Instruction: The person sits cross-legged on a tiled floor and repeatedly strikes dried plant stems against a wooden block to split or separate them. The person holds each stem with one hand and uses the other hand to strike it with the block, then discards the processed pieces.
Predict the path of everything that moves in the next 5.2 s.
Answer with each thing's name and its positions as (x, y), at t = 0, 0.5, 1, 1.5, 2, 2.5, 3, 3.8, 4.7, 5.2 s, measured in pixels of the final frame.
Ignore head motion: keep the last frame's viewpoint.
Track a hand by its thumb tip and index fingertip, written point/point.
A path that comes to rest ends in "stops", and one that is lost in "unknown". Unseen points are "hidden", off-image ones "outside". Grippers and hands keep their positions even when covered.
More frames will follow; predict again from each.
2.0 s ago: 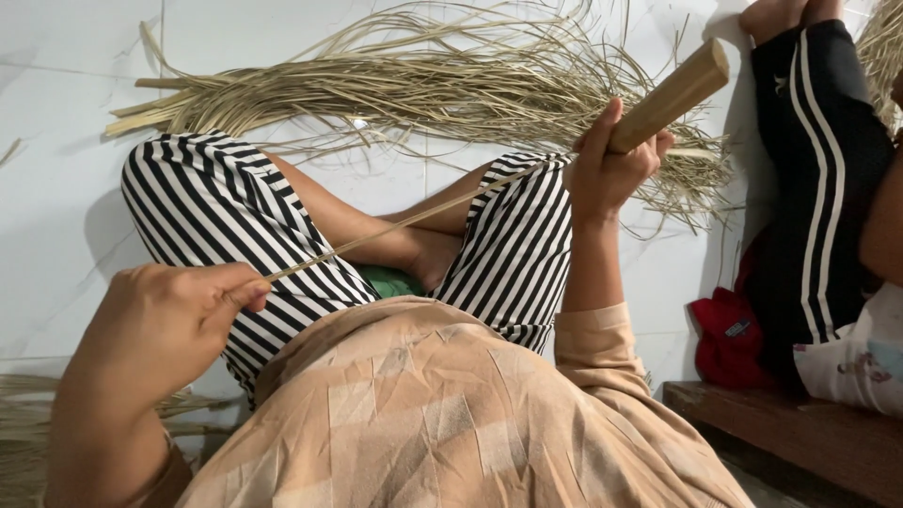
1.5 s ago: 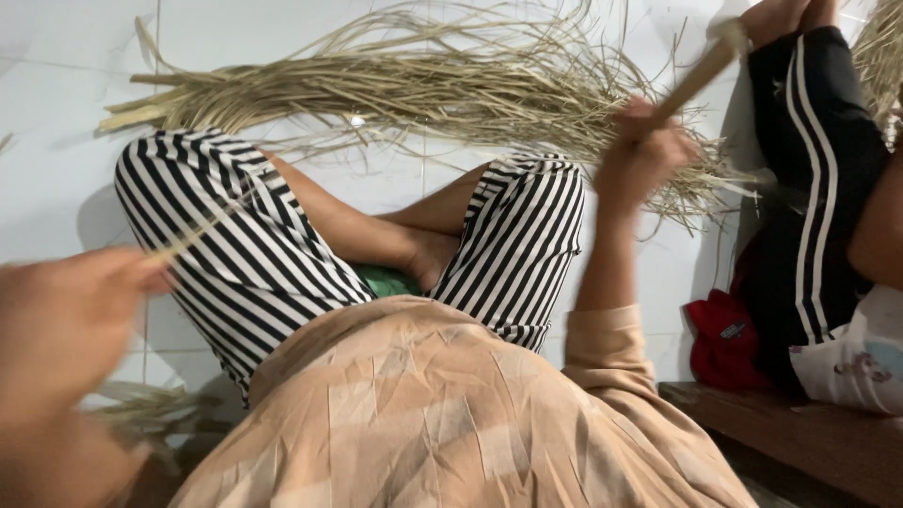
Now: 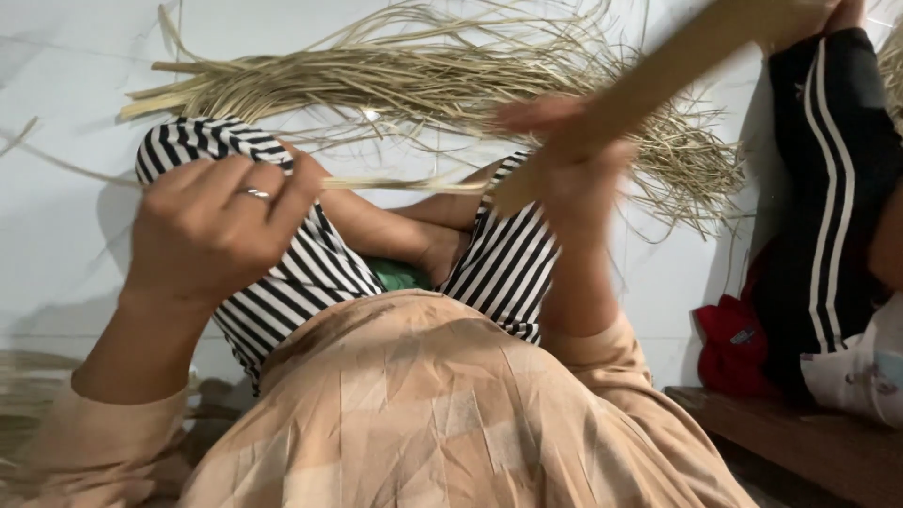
flat bamboo stick: (656, 82) (444, 120) (553, 51) (483, 93) (386, 158) (672, 44) (372, 217) (590, 55) (435, 166) (625, 63)
long dried plant strip: (388, 185) (356, 193) (256, 198) (319, 179) (353, 213) (374, 160) (197, 215) (395, 186) (390, 210) (326, 175)
left hand: (272, 152)/(303, 157) (297, 201)/(296, 178) (132, 199)/(188, 199) (187, 170)/(222, 188) (312, 199)/(330, 202) (148, 198)/(158, 219) (340, 218)/(325, 228) (275, 238)/(275, 248) (369, 233)/(369, 229) (72, 238)/(80, 238)
right hand: (524, 149)/(518, 128) (420, 136)/(431, 174) (506, 92)/(495, 118) (442, 126)/(439, 143) (354, 181)/(386, 202) (624, 59)/(600, 82) (347, 189)/(380, 220) (554, 70)/(536, 114) (414, 133)/(430, 172) (599, 72)/(569, 100)

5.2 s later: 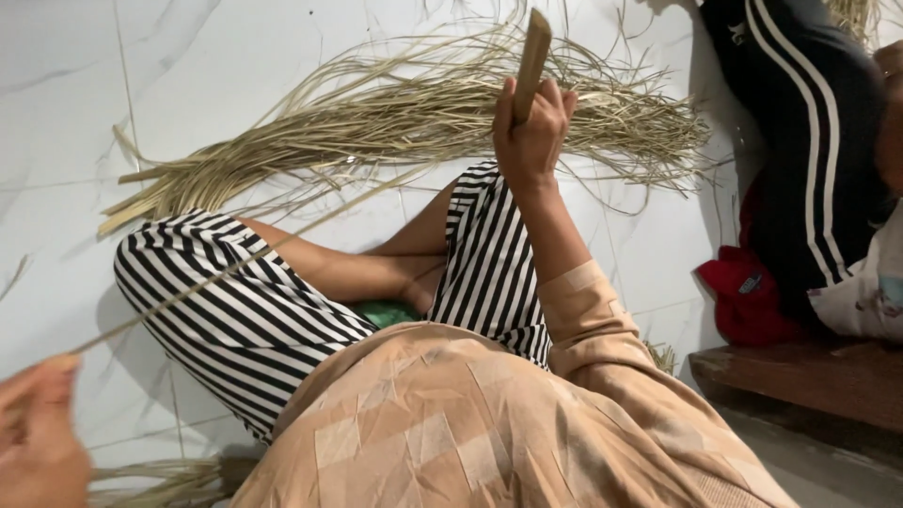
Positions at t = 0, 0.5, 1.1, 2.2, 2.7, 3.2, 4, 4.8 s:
flat bamboo stick: (531, 68) (545, 73) (335, 218) (594, 115) (570, 153) (368, 268) (464, 141) (563, 91)
long dried plant strip: (275, 247) (223, 268) (352, 243) (270, 308) (316, 226) (345, 271) (320, 273) (281, 290)
left hand: (58, 365)/(67, 363) (55, 375)/(18, 366) (357, 252)/(359, 262) (240, 335)/(263, 335) (306, 253)/(308, 273) (336, 283)/(337, 297) (308, 292)/(313, 301) (266, 308)/(277, 321)
right hand: (507, 83)/(492, 113) (524, 85)/(512, 124) (342, 206)/(371, 228) (594, 80)/(582, 109) (474, 190)/(472, 202) (349, 231)/(358, 239) (391, 190)/(412, 172) (542, 98)/(522, 133)

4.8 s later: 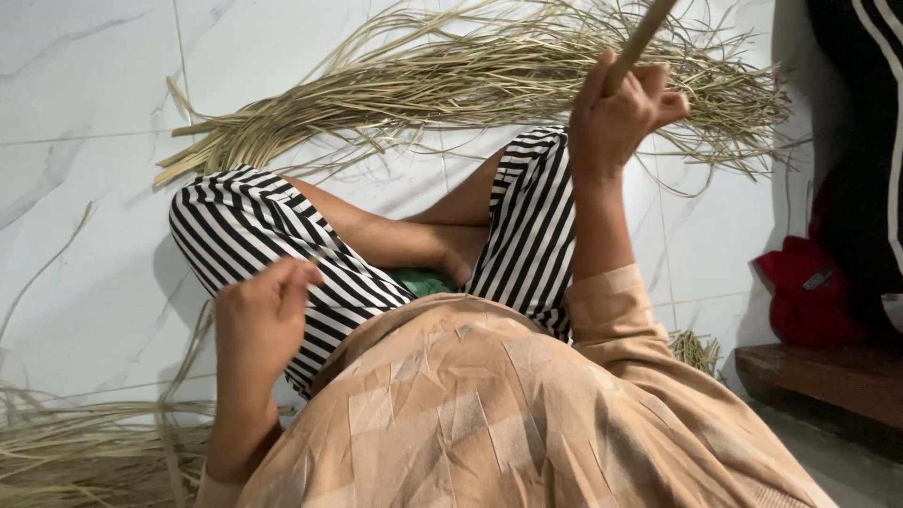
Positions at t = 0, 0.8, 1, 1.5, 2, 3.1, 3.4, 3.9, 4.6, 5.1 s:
flat bamboo stick: (635, 47) (520, 146) (657, 84) (328, 254) (646, 81) (506, 179) (454, 213) (733, 61) (587, 88) (499, 124)
long dried plant strip: (322, 251) (405, 215) (407, 211) (473, 161) (337, 224) (377, 237) (391, 213) (194, 201) (423, 196) (399, 186)
left hand: (307, 269)/(317, 282) (346, 255)/(350, 268) (291, 264)/(302, 277) (369, 249)/(365, 250) (303, 248)/(309, 264) (305, 231)/(326, 244) (352, 241)/(353, 259) (146, 235)/(176, 240) (364, 247)/(362, 256) (383, 217)/(365, 211)
right hand: (610, 55)/(581, 95) (483, 133)/(505, 148) (596, 98)/(634, 109) (374, 216)/(388, 224) (585, 105)/(565, 147) (477, 158)/(456, 159) (444, 175)/(422, 190) (672, 92)/(619, 115) (528, 92)/(527, 97) (485, 100)/(458, 109)

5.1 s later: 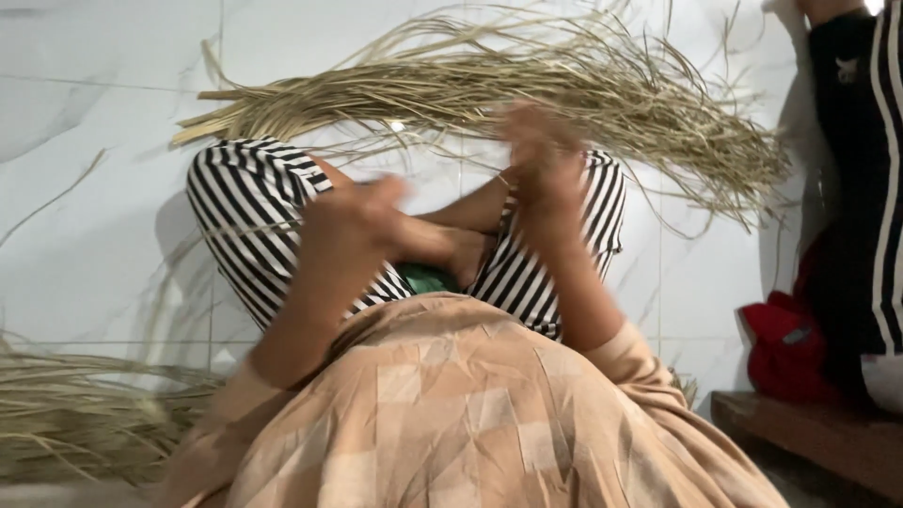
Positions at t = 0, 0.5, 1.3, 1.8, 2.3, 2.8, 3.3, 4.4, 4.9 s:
flat bamboo stick: (543, 148) (739, 64) (413, 266) (708, 95) (464, 118) (542, 78) (535, 177) (608, 58) (398, 161)
long dried plant strip: (437, 190) (415, 175) (421, 207) (444, 168) (556, 141) (463, 209) (473, 145) (466, 180) (524, 144)
left hand: (417, 217)/(400, 208) (283, 232)/(288, 233) (426, 241)/(422, 242) (390, 206)/(405, 201) (446, 210)/(442, 206) (423, 261)/(423, 281) (433, 203)/(443, 207) (402, 235)/(404, 245) (393, 240)/(401, 245)
right hand: (534, 123)/(506, 127) (741, 86)/(739, 78) (438, 224)/(410, 209) (642, 142)/(584, 143) (449, 162)/(466, 186) (547, 71)/(560, 105) (467, 190)/(456, 212) (577, 86)/(581, 108) (427, 199)/(430, 219)

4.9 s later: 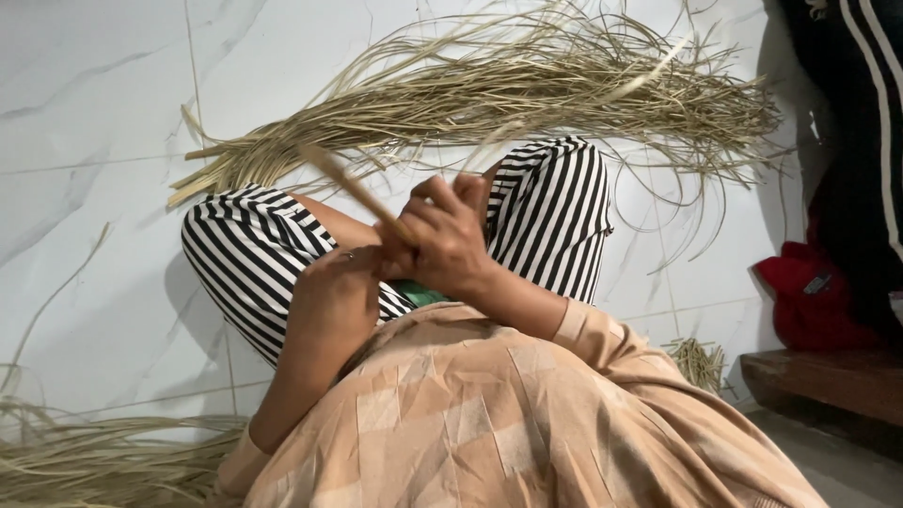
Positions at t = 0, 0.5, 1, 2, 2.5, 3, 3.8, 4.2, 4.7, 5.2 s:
flat bamboo stick: (360, 195) (461, 83) (386, 131) (370, 169) (592, 8) (435, 175) (448, 179) (446, 152) (590, 38) (433, 139)
long dried plant strip: (480, 155) (408, 218) (411, 216) (392, 227) (419, 196) (411, 232) (422, 222) (415, 242) (390, 212) (413, 235)
left hand: (373, 269)/(381, 272) (360, 263)/(372, 274) (370, 251)/(386, 259) (377, 248)/(387, 259) (340, 273)/(368, 261) (363, 264)/(383, 268) (393, 256)/(394, 257) (387, 262)/(386, 280) (318, 272)/(357, 248) (364, 261)/(387, 266)
right hand: (393, 226)/(402, 243) (430, 163)/(460, 183) (418, 162)/(438, 174) (383, 202)/(400, 207) (554, 84)/(565, 94) (438, 187)/(439, 212) (422, 213)/(450, 212) (442, 189)/(453, 219) (549, 107)/(561, 123) (439, 181)/(438, 211)

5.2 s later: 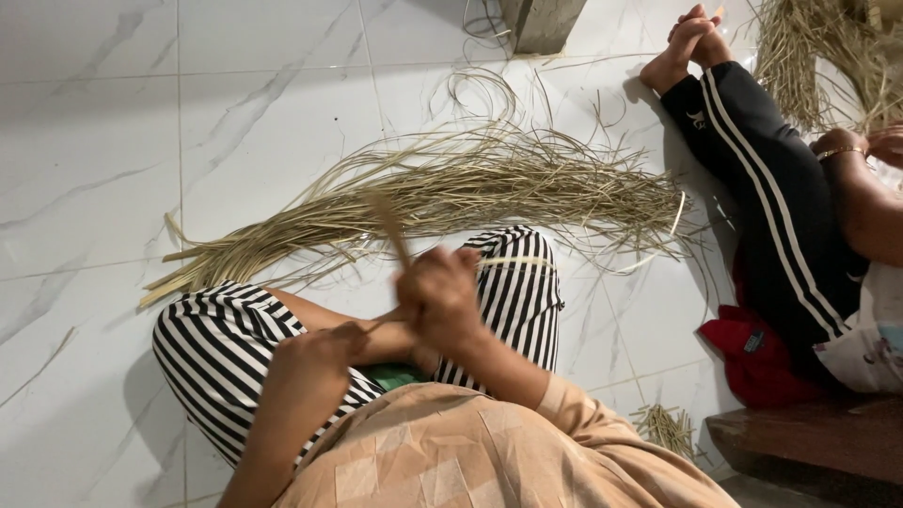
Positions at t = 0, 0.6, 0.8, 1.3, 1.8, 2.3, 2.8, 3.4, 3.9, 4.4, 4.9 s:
flat bamboo stick: (395, 240) (492, 148) (350, 263) (418, 202) (553, 140) (420, 236) (458, 204) (526, 191) (373, 263) (558, 178) (380, 247)
long dried plant strip: (381, 320) (344, 284) (351, 295) (367, 289) (338, 287) (380, 310) (384, 297) (396, 300) (375, 302) (400, 293) (381, 309)
left hand: (337, 347)/(359, 351) (320, 314)/(324, 323) (339, 309)/(345, 323) (320, 318)/(335, 329) (309, 307)/(313, 324) (338, 343)/(344, 349) (332, 328)/(354, 332) (309, 346)/(315, 359) (375, 318)/(370, 335) (285, 341)/(288, 366) (362, 327)/(372, 332)
right hand: (402, 273)/(402, 298) (461, 199)/(450, 222) (345, 284)/(366, 300) (384, 240)/(408, 264) (524, 203)/(540, 193) (402, 267)/(414, 290) (430, 266)/(424, 257) (494, 232)/(490, 252) (371, 288)/(380, 305) (517, 210)/(521, 238) (376, 290)/(391, 314)

